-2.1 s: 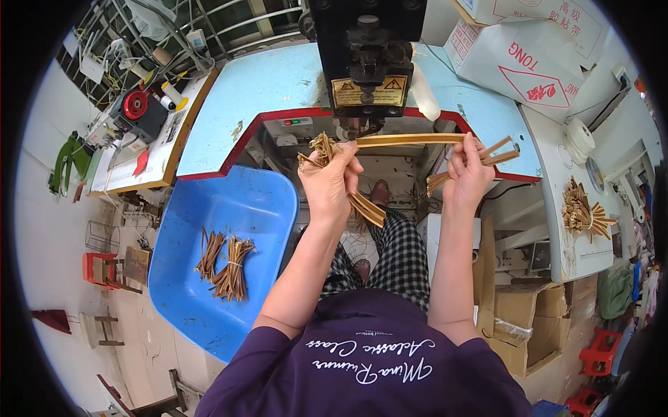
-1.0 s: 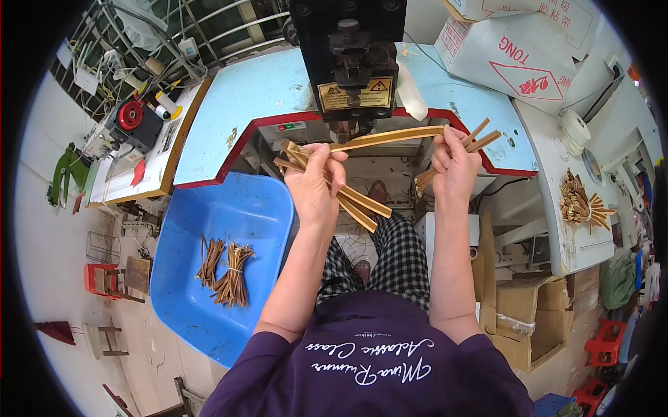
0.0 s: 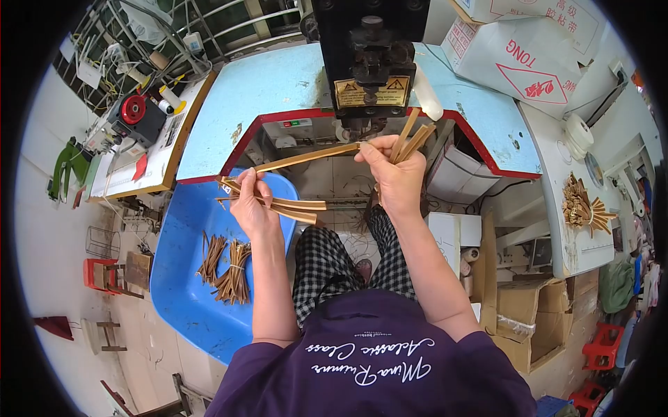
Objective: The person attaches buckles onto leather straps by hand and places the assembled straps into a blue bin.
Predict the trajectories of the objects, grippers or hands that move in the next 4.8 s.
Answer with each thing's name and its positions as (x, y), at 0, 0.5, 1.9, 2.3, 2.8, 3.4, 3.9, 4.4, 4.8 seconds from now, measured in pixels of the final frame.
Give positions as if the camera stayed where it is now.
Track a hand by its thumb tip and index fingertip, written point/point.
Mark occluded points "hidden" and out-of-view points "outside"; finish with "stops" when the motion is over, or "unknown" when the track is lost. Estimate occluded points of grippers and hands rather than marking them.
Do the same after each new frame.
bunch of tan leather straps with buckles: (273, 203) (336, 182) (351, 198) (349, 188) (308, 194) (271, 203) (326, 217) (342, 216) (341, 215)
bundle of brown leather straps: (404, 151) (382, 186) (427, 156) (431, 153) (411, 156) (379, 170) (428, 158) (389, 172) (398, 179)
tan leather strap with buckle: (308, 156) (355, 171) (403, 159) (421, 144) (356, 142) (375, 175) hidden hidden hidden
tan leather strap with buckle: hidden hidden hidden hidden hidden hidden hidden (350, 210) (348, 192)
left hand: (249, 172)/(249, 168) (352, 172)/(356, 170) (343, 152)/(347, 153) (351, 148)/(353, 146) (284, 154)/(286, 153) (283, 181)/(283, 180) (335, 185)/(342, 184) (352, 186)/(355, 183) (347, 181)/(351, 178)
right hand: (369, 152)/(370, 149) (366, 173)/(365, 163) (383, 156)/(385, 153) (401, 139)/(401, 137) (384, 136)/(383, 132) (355, 165)/(348, 169) (412, 145)/(395, 155) (361, 173)/(365, 181) (371, 178)/(372, 178)

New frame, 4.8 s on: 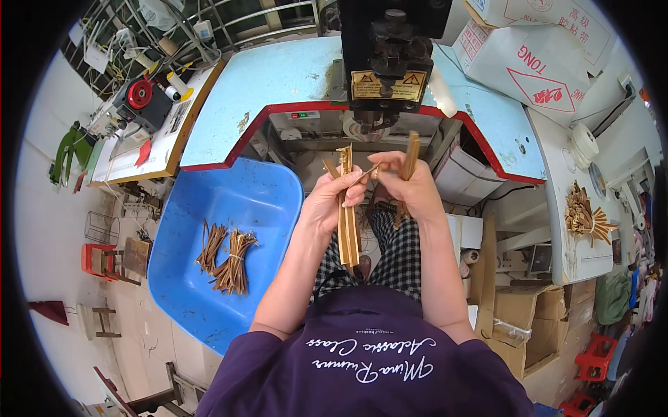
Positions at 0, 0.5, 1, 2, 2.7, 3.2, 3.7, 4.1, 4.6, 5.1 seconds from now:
bunch of tan leather straps with buckles: (347, 208) (328, 198) (350, 180) (352, 180) (344, 179) (334, 180) (285, 192) (270, 184) (340, 169) (352, 170)
bundle of brown leather straps: (406, 175) (462, 164) (473, 176) (465, 176) (467, 166) (457, 160) (418, 156) (405, 156) (386, 194) (394, 179)
tan leather strap with buckle: (356, 186) (392, 143) (426, 143) (422, 143) (408, 134) (390, 133) (331, 141) (335, 160) (366, 171) (376, 166)
left hand: (354, 175)/(359, 172) (323, 162)/(330, 165) (365, 148)/(368, 149) (368, 144)/(368, 148) (346, 139)/(349, 141) (326, 136)/(330, 136) (266, 155)/(269, 154) (287, 156)/(286, 153) (363, 164)/(366, 165) (367, 144)/(369, 149)
right hand: (380, 173)/(380, 173) (441, 140)/(442, 143) (481, 144)/(471, 144) (473, 143)/(469, 152) (473, 135)/(470, 139) (456, 131)/(452, 129) (396, 137)/(395, 133) (370, 157)/(371, 154) (374, 169)/(371, 161) (384, 155)/(383, 141)

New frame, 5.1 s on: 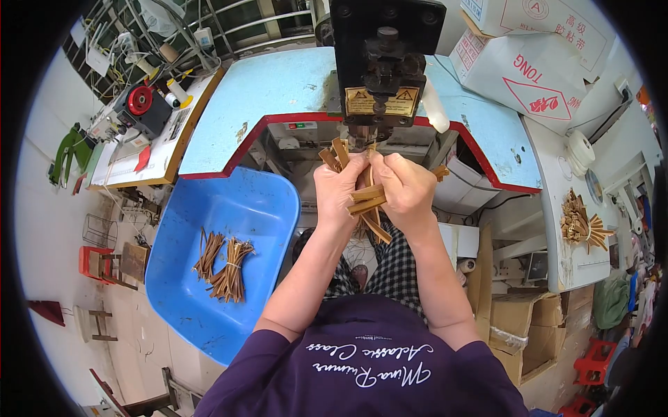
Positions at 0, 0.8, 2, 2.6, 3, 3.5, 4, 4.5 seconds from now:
bunch of tan leather straps with buckles: (347, 182) (344, 207) (285, 206) (318, 230) (334, 215) (338, 216) (326, 215) (334, 212)
bundle of brown leather straps: (388, 192) (421, 174) (406, 171) (365, 214) (403, 177) (400, 182) (445, 176) (460, 183)
tan leather strap with buckle: (371, 179) (406, 172) (340, 152) (352, 200) hidden hidden hidden hidden
tan leather strap with buckle: hidden hidden hidden hidden hidden (360, 182) (381, 171) (392, 170)
left hand: (362, 157)/(364, 163) (346, 162)/(352, 160) (268, 165)/(273, 165) (332, 212)/(335, 209) (344, 183)/(354, 185) (355, 183)/(363, 182) (343, 183)/(349, 183) (357, 179)/(357, 179)
right hand: (378, 168)/(377, 155) (384, 168)/(386, 161) (390, 145)/(389, 145) (364, 167)/(351, 173) (391, 162)/(380, 173) (375, 172)/(377, 176) (425, 155)/(424, 153) (447, 159)/(445, 153)

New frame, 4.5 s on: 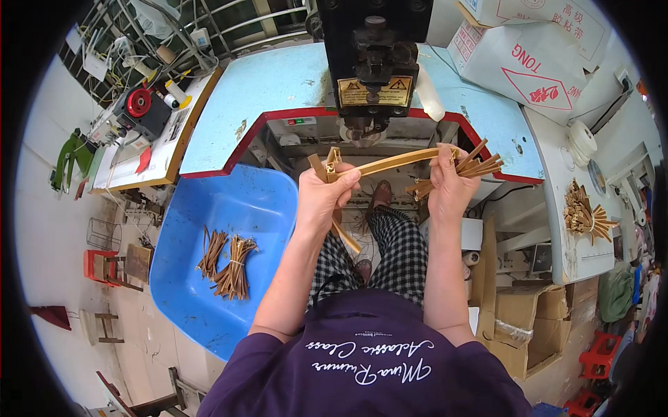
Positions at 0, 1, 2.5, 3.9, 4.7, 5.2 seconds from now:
bunch of tan leather straps with buckles: (333, 205) (348, 186) (274, 203) (352, 188) (352, 199) (340, 197)
bundle of brown leather straps: (459, 173) (478, 177) (405, 160) (389, 186) (408, 168) (422, 160)
tan leather strap with buckle: (390, 162) (420, 142) (316, 151) (371, 183) (402, 169) (412, 161)
left hand: (355, 172)/(355, 172) (359, 146)/(361, 149) (256, 168)/(258, 168) (359, 147)/(359, 162) (343, 152)/(353, 153) (346, 150)/(355, 156)
right hand: (445, 149)/(444, 144) (486, 148)/(482, 145) (376, 147)/(375, 144) (374, 163)/(371, 150) (376, 164)/(376, 156) (388, 151)/(388, 147)

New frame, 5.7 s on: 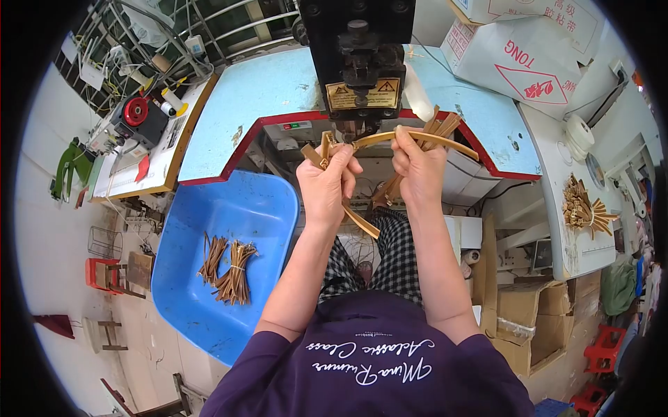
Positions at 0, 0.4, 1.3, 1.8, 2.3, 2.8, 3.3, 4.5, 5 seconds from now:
bunch of tan leather straps with buckles: (337, 194) (296, 201) (312, 231) (316, 215) (334, 211) (329, 201) (320, 196) (332, 174) (314, 174)
bundle of brown leather straps: (417, 156) (403, 161) (359, 210) (390, 181) (387, 178) (426, 171) (450, 176) (470, 172) (457, 163)
tan leather strap with buckle: (413, 136) (358, 143) (352, 205) hidden hidden hidden hidden hidden hidden
tan leather strap with buckle: hidden hidden hidden (311, 217) (326, 218) (374, 169) (386, 160) (410, 141) (391, 138)
left hand: (344, 148)/(350, 148) (286, 159)/(293, 158) (332, 215)/(338, 213) (328, 179)/(342, 183) (350, 186)/(361, 197) (347, 188)/(357, 197) (338, 177)/(340, 180) (350, 148)/(352, 154) (325, 145)/(329, 147)
right hand: (404, 132)/(401, 133) (388, 134)/(385, 136) (353, 171)/(344, 175) (369, 165)/(363, 171) (359, 174)/(358, 173) (405, 147)/(403, 149) (443, 143)/(438, 142) (477, 141)/(474, 142) (454, 133)/(452, 133)

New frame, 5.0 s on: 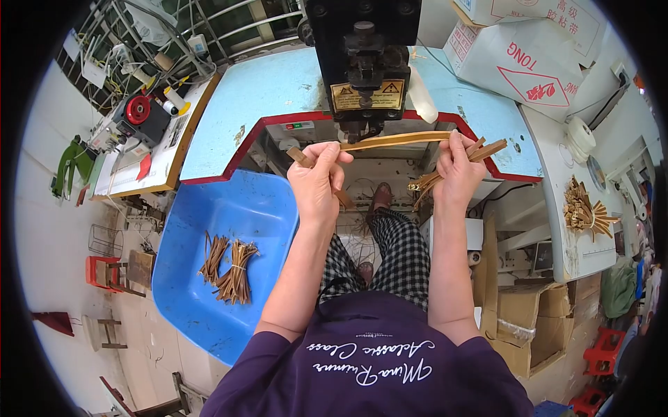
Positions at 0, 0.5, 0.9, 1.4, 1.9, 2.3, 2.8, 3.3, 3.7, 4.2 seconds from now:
bunch of tan leather straps with buckles: (317, 174) (296, 192) (291, 195) (324, 181) (316, 189) (328, 176) (293, 189) (290, 176) (329, 175) (337, 174)
bundle of brown leather straps: (459, 165) (422, 164) (410, 166) (433, 164) (423, 163) (432, 161) (402, 164) (393, 167) (382, 198) (382, 185)
tan leather strap with buckle: (395, 139) (343, 147) (328, 152) (360, 144) (344, 150) (355, 146) (318, 154) (334, 178) (359, 178) (363, 173)
left hand: (329, 146)/(332, 147) (277, 156)/(280, 157) (276, 158)/(278, 156) (322, 149)/(324, 150) (314, 152)/(314, 155) (336, 147)/(331, 152) (291, 155)/(288, 161) (307, 166)/(309, 160) (357, 167)/(361, 170) (353, 151)/(358, 160)
right hand: (457, 134)/(455, 134) (411, 136)/(409, 135) (395, 142)/(393, 140) (427, 137)/(426, 136) (412, 140)/(410, 139) (422, 137)/(422, 135) (379, 145)/(380, 143) (361, 167)/(364, 166) (364, 179)/(361, 166) (366, 165)/(364, 151)

